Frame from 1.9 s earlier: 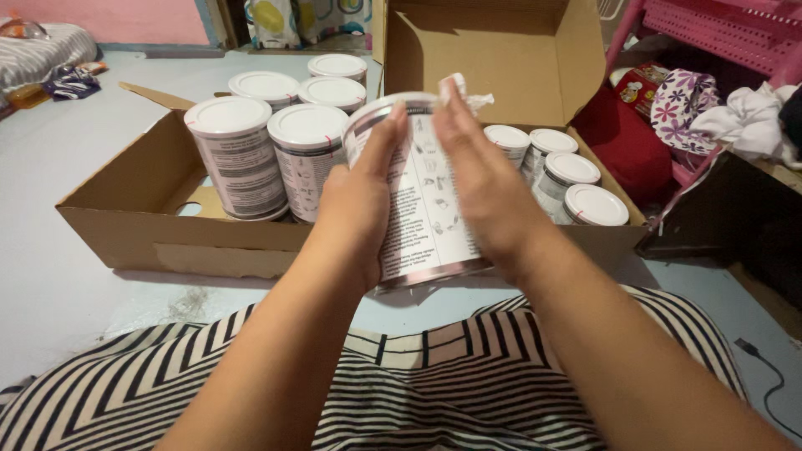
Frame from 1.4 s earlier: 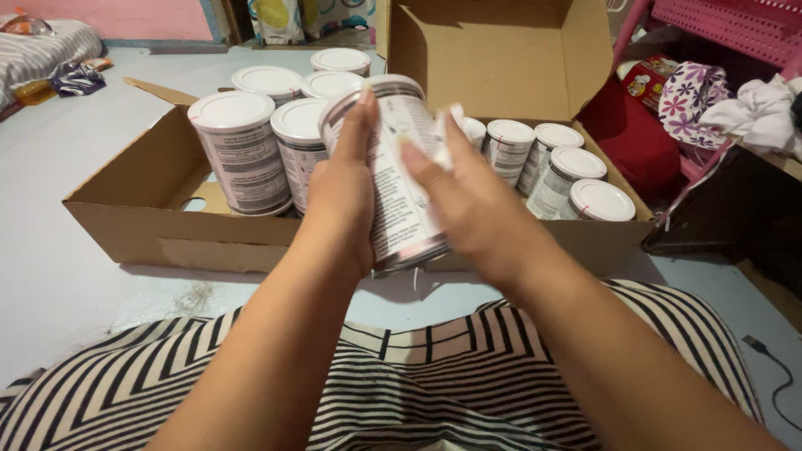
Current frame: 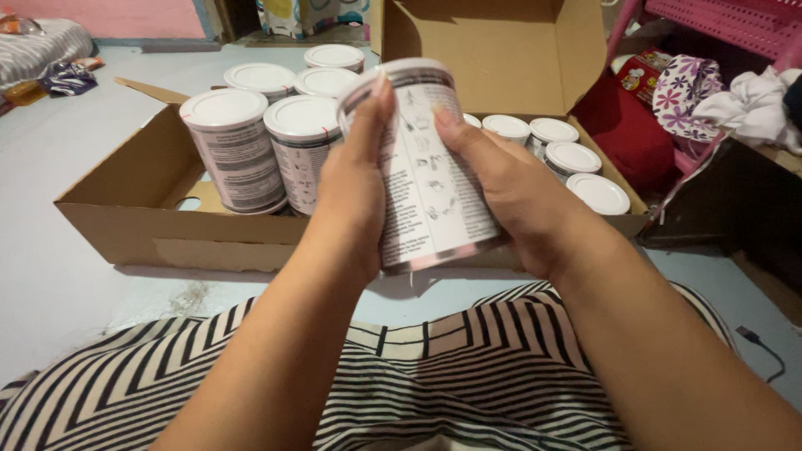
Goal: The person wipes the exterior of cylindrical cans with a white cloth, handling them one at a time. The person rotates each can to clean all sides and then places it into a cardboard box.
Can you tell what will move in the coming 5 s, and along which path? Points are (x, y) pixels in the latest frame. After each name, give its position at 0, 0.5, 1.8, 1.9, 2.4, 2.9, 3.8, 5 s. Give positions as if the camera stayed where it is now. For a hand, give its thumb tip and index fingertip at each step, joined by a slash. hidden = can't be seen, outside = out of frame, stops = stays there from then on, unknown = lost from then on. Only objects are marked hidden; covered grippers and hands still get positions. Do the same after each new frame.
large white-lidded can with printed label: (424, 167) (403, 161) (429, 169) (434, 158) (412, 126) (429, 113) (416, 115) (429, 119)
crumpled white cloth: (479, 230) (486, 213) (466, 272) (477, 263) (466, 59) (505, 138) (454, 233) (502, 59)
left hand: (379, 97)/(415, 121) (356, 91)/(392, 112) (389, 99)/(414, 139) (392, 92)/(383, 137) (399, 103)/(423, 117) (365, 70)/(446, 87) (336, 79)/(432, 83) (373, 67)/(445, 83)
right hand: (448, 116)/(409, 150) (455, 119)/(406, 140) (466, 168)/(426, 173) (462, 162)/(426, 167) (408, 142)/(425, 61) (516, 78)/(430, 91) (479, 116)/(423, 103) (478, 80)/(448, 55)

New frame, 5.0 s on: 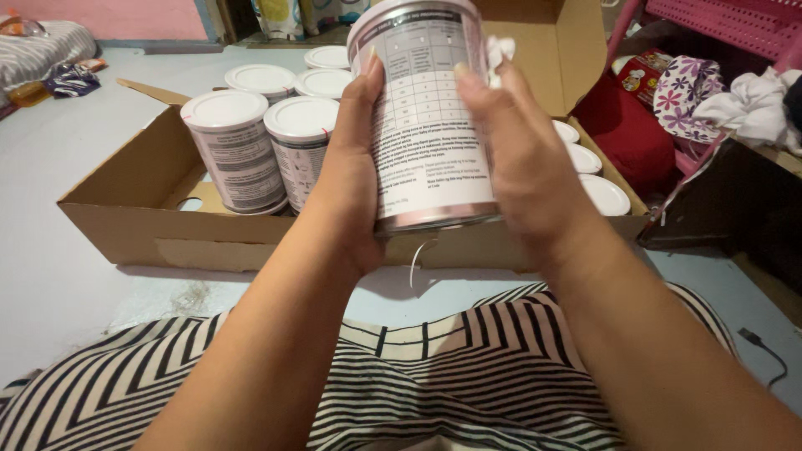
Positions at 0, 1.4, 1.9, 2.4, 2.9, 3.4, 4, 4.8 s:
large white-lidded can with printed label: (426, 115) (440, 111) (410, 118) (437, 115) (410, 120) (425, 110) (377, 114) (392, 117)
crumpled white cloth: (499, 55) (509, 124) (456, 51) (456, 55) (457, 59) (506, 143) (481, 116) (441, 118)
left hand: (369, 63)/(442, 80) (410, 65)/(431, 108) (391, 80)/(424, 74) (384, 71)/(441, 77) (388, 80)/(421, 81) (362, 65)/(429, 65) (294, 95)/(420, 75) (320, 91)/(423, 88)
right hand: (475, 76)/(446, 52) (459, 124)/(456, 103) (415, 134)/(441, 16) (500, 65)/(427, 72) (394, 149)/(440, 28) (515, 91)/(433, 106) (396, 221)/(457, 101) (393, 245)/(413, 113)

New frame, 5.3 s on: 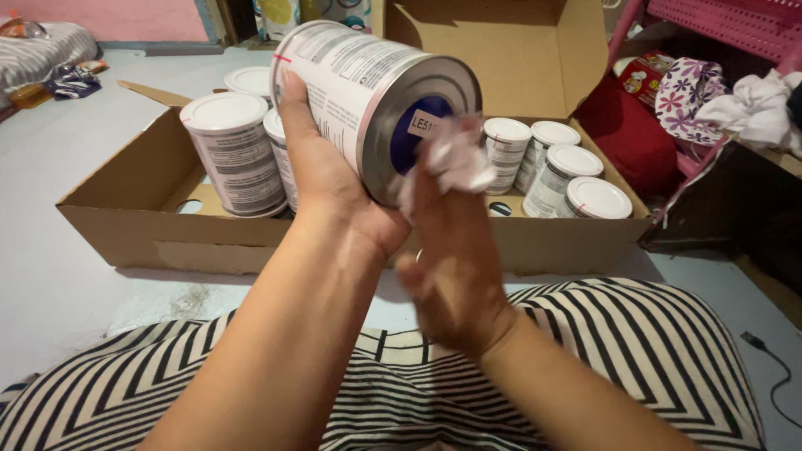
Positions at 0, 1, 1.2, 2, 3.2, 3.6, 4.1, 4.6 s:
large white-lidded can with printed label: (373, 106) (372, 108) (372, 128) (458, 152) (448, 159) (446, 160) (459, 169) (425, 155)
crumpled white cloth: (454, 157) (441, 156) (522, 72) (484, 43) (460, 68) (493, 66) (471, 62) (481, 65)
left hand: (277, 72)/(383, 61) (289, 58)/(365, 48) (318, 86)/(385, 85) (495, 197)/(415, 95) (472, 201)/(399, 95) (484, 205)/(404, 97) (491, 215)/(422, 108) (461, 177)/(390, 99)
right hand: (401, 262)/(426, 144) (396, 239)/(406, 154) (472, 153)/(484, 87) (506, 34)/(464, 64) (509, 50)/(427, 75) (523, 30)/(469, 59) (512, 31)/(446, 95) (531, 26)/(474, 45)

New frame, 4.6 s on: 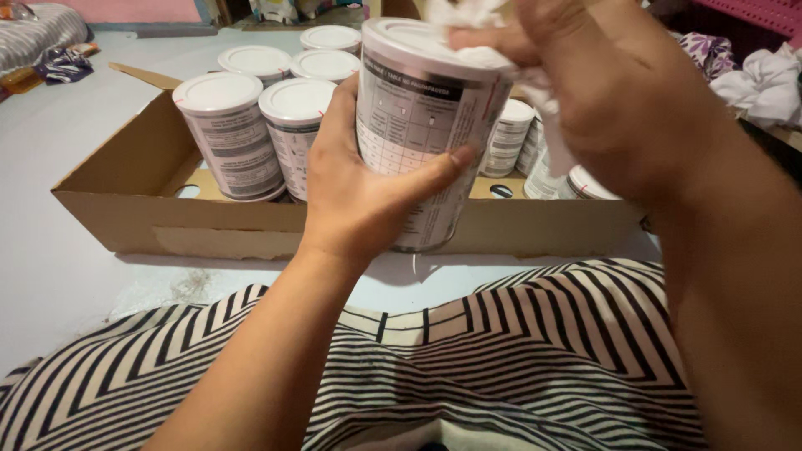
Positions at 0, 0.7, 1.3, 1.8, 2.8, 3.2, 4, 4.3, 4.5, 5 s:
large white-lidded can with printed label: (429, 132) (444, 127) (420, 103) (380, 58) (416, 85) (519, 114) outside outside outside (278, 39)
crumpled white cloth: (489, 31) (586, 95) (677, 33) (585, 64) (564, 47) (519, 118) (480, 177) (495, 164) (503, 166) (509, 171)
left hand: (466, 154)/(392, 72) (488, 160)/(405, 69) (447, 120)/(380, 46) (262, 44)/(390, 19) (345, 27)/(388, 35) (546, 64)/(447, 21) (477, 10)/outside outside outside (296, 43)/(259, 38)
right hand: outside/(480, 10) (584, 11)/(557, 33) outside outside (575, 74)/(504, 8) (571, 127)/(505, 90) (503, 134)/(478, 123) (521, 137)/(492, 133) (528, 134)/(497, 134) (534, 141)/(506, 142)

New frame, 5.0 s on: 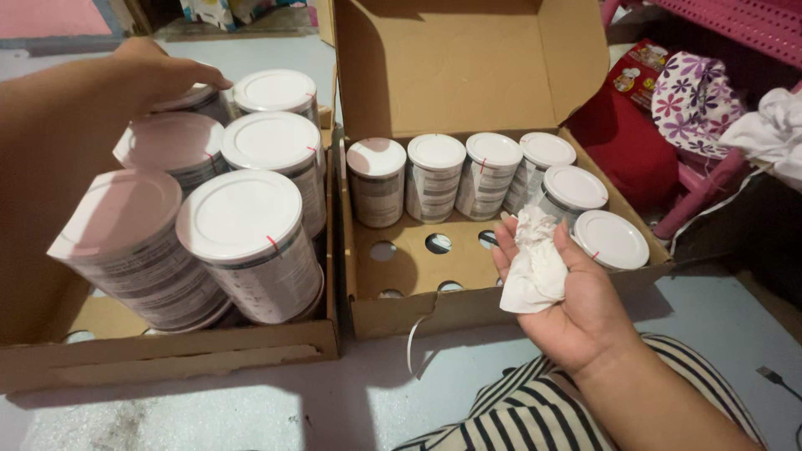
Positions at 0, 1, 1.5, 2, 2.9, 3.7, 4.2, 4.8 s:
large white-lidded can with printed label: (190, 103) (71, 281) stops
crumpled white cloth: (533, 263) (548, 264) (546, 265) (512, 221) (450, 138) (471, 278) (452, 345) (454, 361)
smaller white-lidded can with printed label: (434, 178) (434, 178) (434, 178) (434, 178) (435, 184) (444, 384) (442, 449) outside
left hand: (223, 86)/(169, 80) (180, 19)/(139, 16) unknown
right hand: (565, 227)/(522, 219) (578, 227)/(534, 224) (556, 228)/(525, 234) (506, 189)/(490, 195) (434, 187)/(454, 133) (464, 417)/(450, 261) outside/(433, 291) outside/(424, 335)

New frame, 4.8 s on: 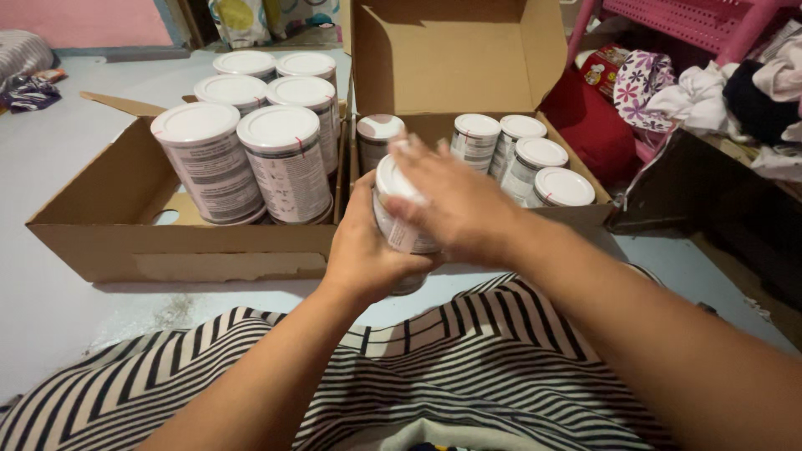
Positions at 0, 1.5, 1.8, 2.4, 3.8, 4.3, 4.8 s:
crumpled white cloth: (407, 150) (458, 191) (403, 169) (416, 161) (446, 163) (418, 133) (444, 303)
smaller white-lidded can with printed label: (403, 219) (368, 189) (399, 208) (387, 203) (397, 191) (398, 192) (426, 203)
left hand: (434, 257)/(382, 168) (393, 238)/(336, 147) (422, 251)/(367, 156) (363, 164)/(407, 172) (326, 144)/(404, 147) (335, 147)/(407, 147) (365, 151)/(431, 161)
right hand: (394, 211)/(395, 151) (487, 210)/(456, 179) (427, 192)/(410, 158) (415, 203)/(411, 157) (452, 175)/(429, 159) (430, 159)/(421, 116) (480, 205)/(430, 212)

